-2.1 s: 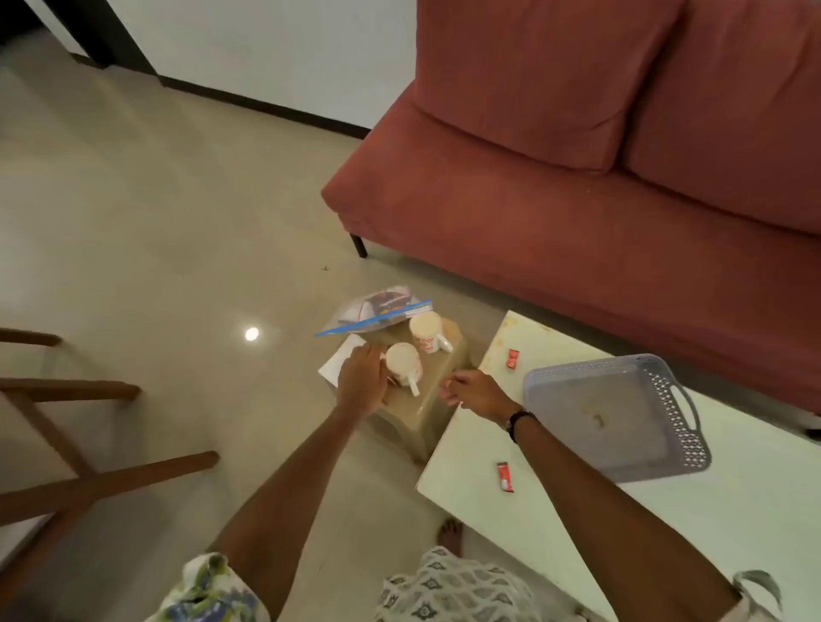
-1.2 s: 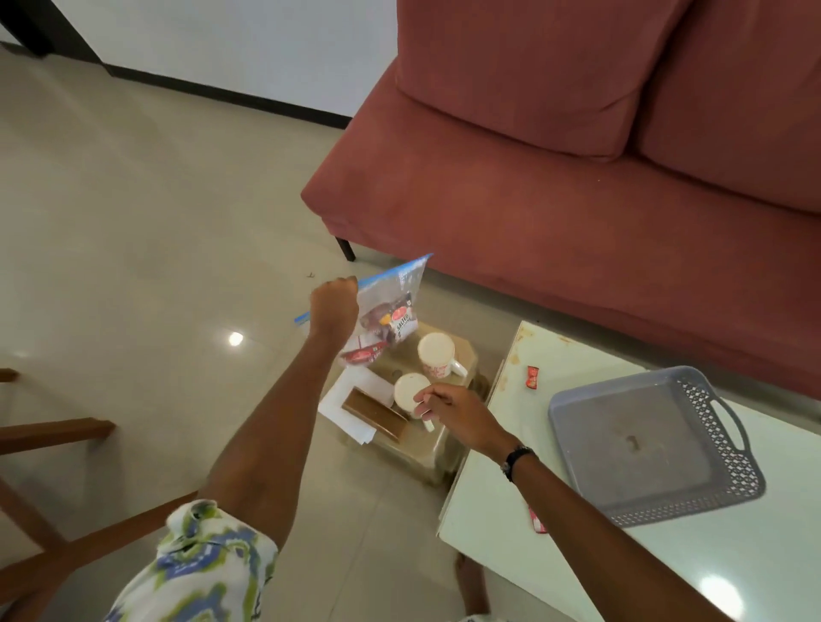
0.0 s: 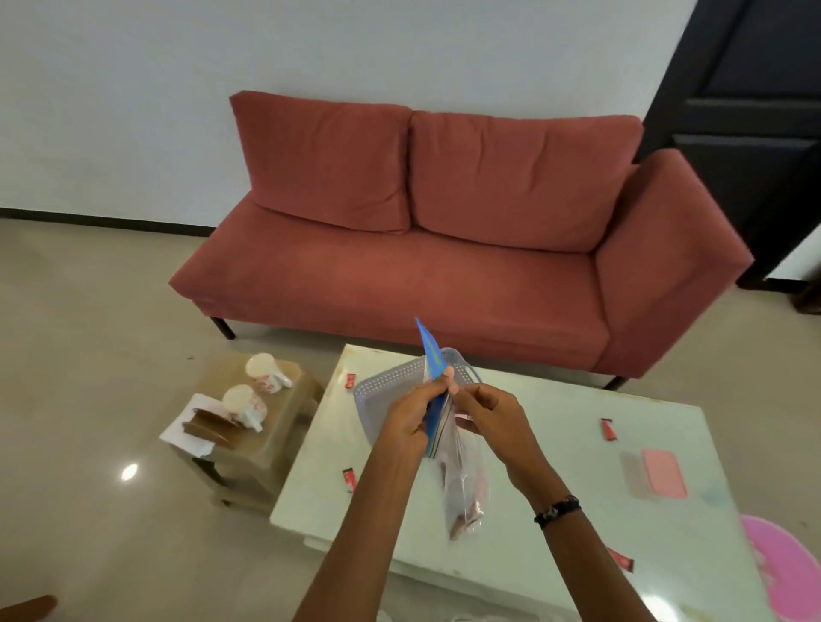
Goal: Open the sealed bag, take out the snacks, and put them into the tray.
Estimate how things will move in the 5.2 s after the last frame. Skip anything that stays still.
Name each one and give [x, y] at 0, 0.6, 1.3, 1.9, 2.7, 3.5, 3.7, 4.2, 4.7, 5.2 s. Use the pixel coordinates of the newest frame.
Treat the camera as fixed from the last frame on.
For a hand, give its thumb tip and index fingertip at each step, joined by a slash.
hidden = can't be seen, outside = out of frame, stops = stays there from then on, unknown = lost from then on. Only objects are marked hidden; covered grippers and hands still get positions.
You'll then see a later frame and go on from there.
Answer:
clear zip bag with blue seal: [452, 442] [463, 443] [469, 469] [472, 485] [480, 505] [492, 495] [490, 501] [496, 495] [490, 504] [493, 511]
left hand: [456, 374]/[459, 389] [484, 406]/[479, 409] [467, 418]/[476, 424] [485, 452]/[480, 459] [491, 500]/[499, 534] [487, 499]/[497, 531] [483, 497]/[486, 530] [480, 498]/[479, 528] [471, 486]/[467, 506] [461, 509]/[451, 530]
right hand: [455, 388]/[447, 402] [478, 381]/[468, 402] [472, 437]/[476, 431] [490, 473]/[483, 475] [492, 514]/[496, 538] [507, 503]/[514, 533] [509, 502]/[522, 530] [489, 474]/[505, 501] [521, 485]/[538, 513] [507, 447]/[523, 465]

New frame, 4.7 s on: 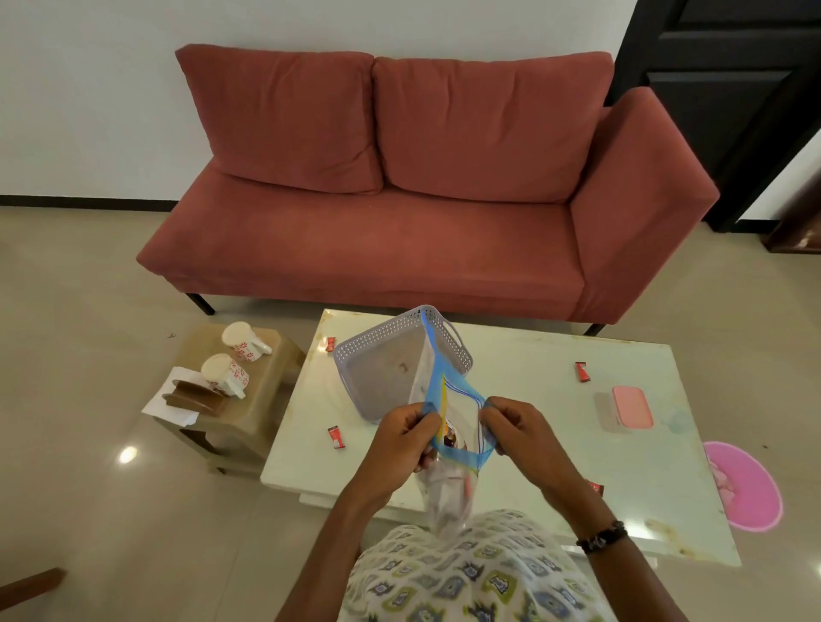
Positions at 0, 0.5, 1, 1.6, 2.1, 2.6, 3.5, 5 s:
clear zip bag with blue seal: [449, 433] [453, 441] [457, 440] [445, 430] [440, 452] [429, 428] [375, 313] [384, 340]
salted peanuts packet: [452, 440] [452, 437] [455, 427] [446, 417] [421, 427] [419, 417] [405, 242] [427, 318]
left hand: [435, 421]/[428, 438] [426, 443]/[415, 461] [444, 384]/[434, 408] [392, 390]/[389, 415] [395, 394]/[402, 417] [393, 364]/[395, 389] [339, 291]/[343, 303] [358, 335]/[355, 349]
right hand: [482, 416]/[497, 440] [470, 384]/[485, 400] [460, 398]/[474, 412] [502, 360]/[510, 373] [451, 427]/[436, 424] [464, 419]/[456, 418] [432, 237]/[441, 236] [440, 317]/[445, 315]

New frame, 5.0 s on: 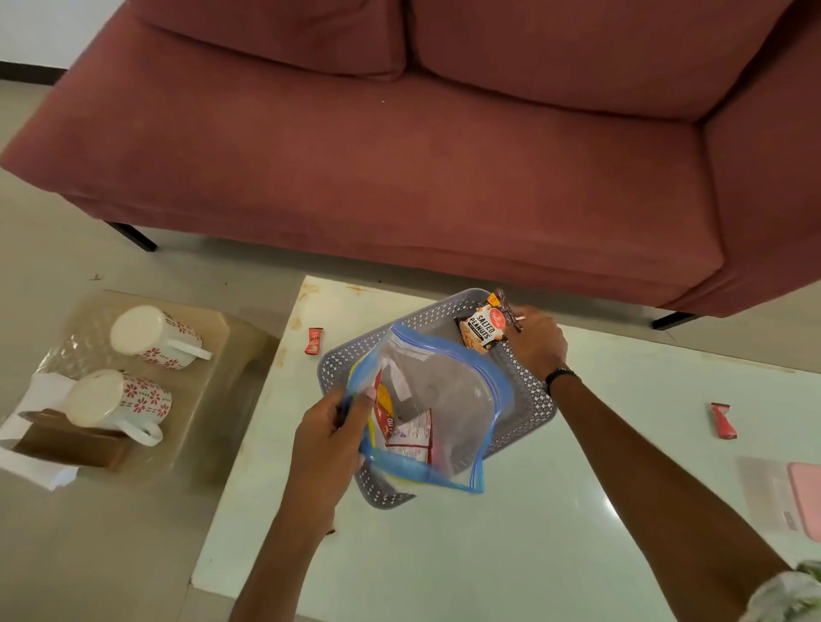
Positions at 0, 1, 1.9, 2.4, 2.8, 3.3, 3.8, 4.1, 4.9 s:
clear zip bag with blue seal: [427, 408] [411, 463] [412, 414] [428, 412] [428, 421] [431, 427] [398, 443] [386, 445] [384, 457]
red and yellow bhujia sev packet: [400, 423] [390, 434] [454, 381] [561, 336] [515, 383] [521, 383] stops
red and yellow bhujia sev packet: hidden hidden [370, 437] [389, 439] [394, 435] [400, 437] [375, 447] [353, 427] [371, 416]
left hand: [369, 391]/[362, 426] [359, 480]/[348, 488] [379, 432]/[369, 438] [389, 423]/[381, 428] [392, 435]/[386, 435] [395, 440]/[389, 442] [370, 460]/[364, 467] [352, 475]/[344, 479] [342, 471]/[335, 473]
right hand: [509, 323]/[516, 316] [462, 472]/[450, 477] [480, 350]/[493, 360] [594, 311]/[602, 317] [538, 361]/[535, 370] [547, 370]/[551, 367] [394, 423]/[387, 428] [354, 437]/[361, 420] [362, 439]/[362, 411]

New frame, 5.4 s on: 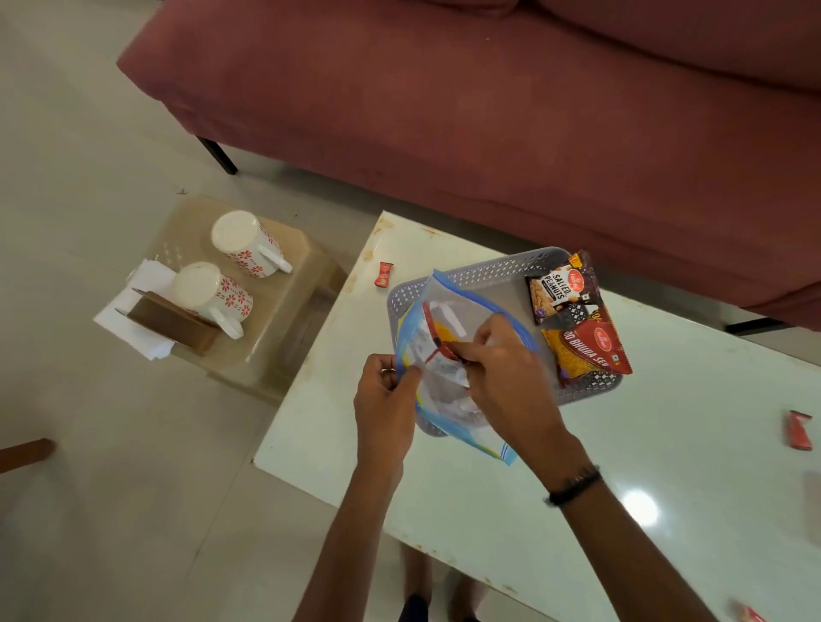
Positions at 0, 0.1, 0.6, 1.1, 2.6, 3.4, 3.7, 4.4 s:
clear zip bag with blue seal: [452, 368] [448, 363] [462, 349] [458, 343] [488, 362] [754, 390] outside outside
red and yellow bhujia sev packet: [443, 349] [448, 348] [477, 333] [619, 277] [541, 331] stops
left hand: [418, 363]/[411, 371] [425, 356]/[415, 367] [471, 356]/[459, 328] [421, 349]/[415, 356] [452, 363]/[441, 375] [618, 200]/[486, 234] outside/[697, 242] outside
right hand: [460, 349]/[443, 340] [477, 359]/[449, 343] [495, 363]/[504, 356] [674, 294]/[675, 264] [547, 382]/[553, 338] outside unknown

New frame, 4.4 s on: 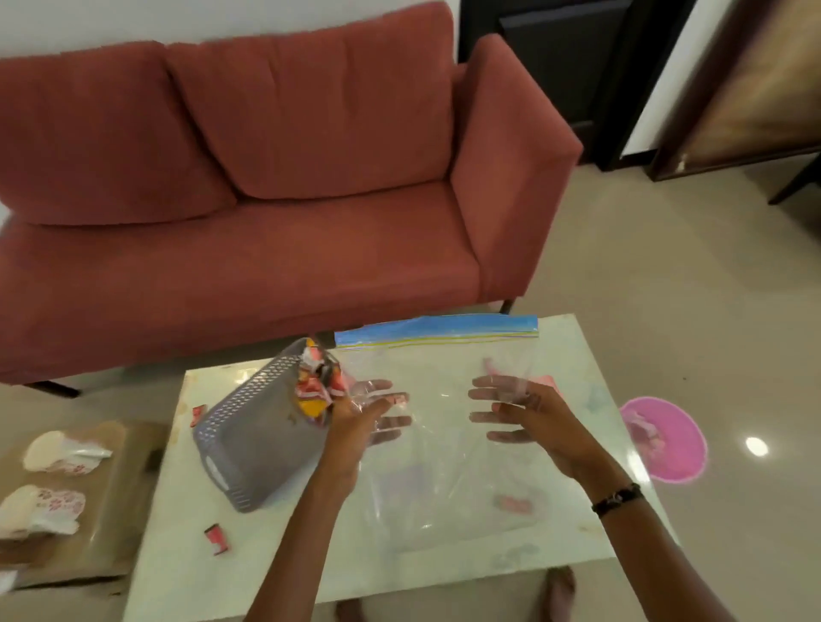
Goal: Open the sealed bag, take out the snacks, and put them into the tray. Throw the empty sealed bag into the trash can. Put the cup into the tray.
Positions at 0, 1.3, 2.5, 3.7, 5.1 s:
clear zip bag with blue seal: [443, 430] [662, 413] [658, 406] hidden hidden
white mug with red flowers: [39, 512] [39, 512] [39, 512] [39, 512] [18, 508]
left hand: [394, 395]/[393, 385] [669, 442]/[673, 429] [652, 421]/[654, 414] [276, 521]/[280, 506] [57, 526]/[54, 525]
right hand: [493, 406]/[476, 383] [667, 465]/[651, 456] [666, 409]/[656, 407] [312, 472]/[301, 478] [76, 456]/[82, 445]

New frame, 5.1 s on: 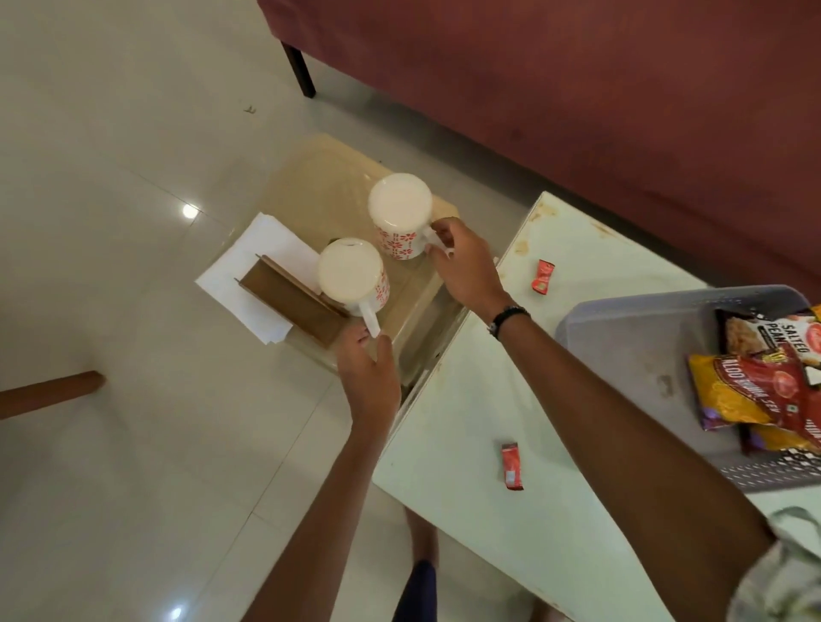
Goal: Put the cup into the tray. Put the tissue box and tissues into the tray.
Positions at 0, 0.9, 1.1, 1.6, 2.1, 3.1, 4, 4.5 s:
white mug with red flowers: [354, 276] [415, 287] [547, 315] [763, 363] [694, 346] [674, 336] [662, 335] [662, 335]
white mug with red flowers: [402, 214] [494, 272] [642, 333] outside [769, 422] [697, 408] [687, 407] [687, 407]
left hand: [384, 333]/[373, 323] [423, 330]/[432, 337] [524, 364]/[532, 371] [719, 392]/[717, 393] [670, 384]/[665, 368] [654, 380]/[663, 373] [412, 386]/[420, 373] [290, 303]/[265, 307]
right hand: [427, 243]/[430, 228] [489, 309]/[485, 326] [609, 373]/[596, 388] [812, 462]/[800, 451] [742, 455]/[734, 467] [699, 449]/[684, 460] [479, 373]/[468, 373] [316, 296]/[325, 294]

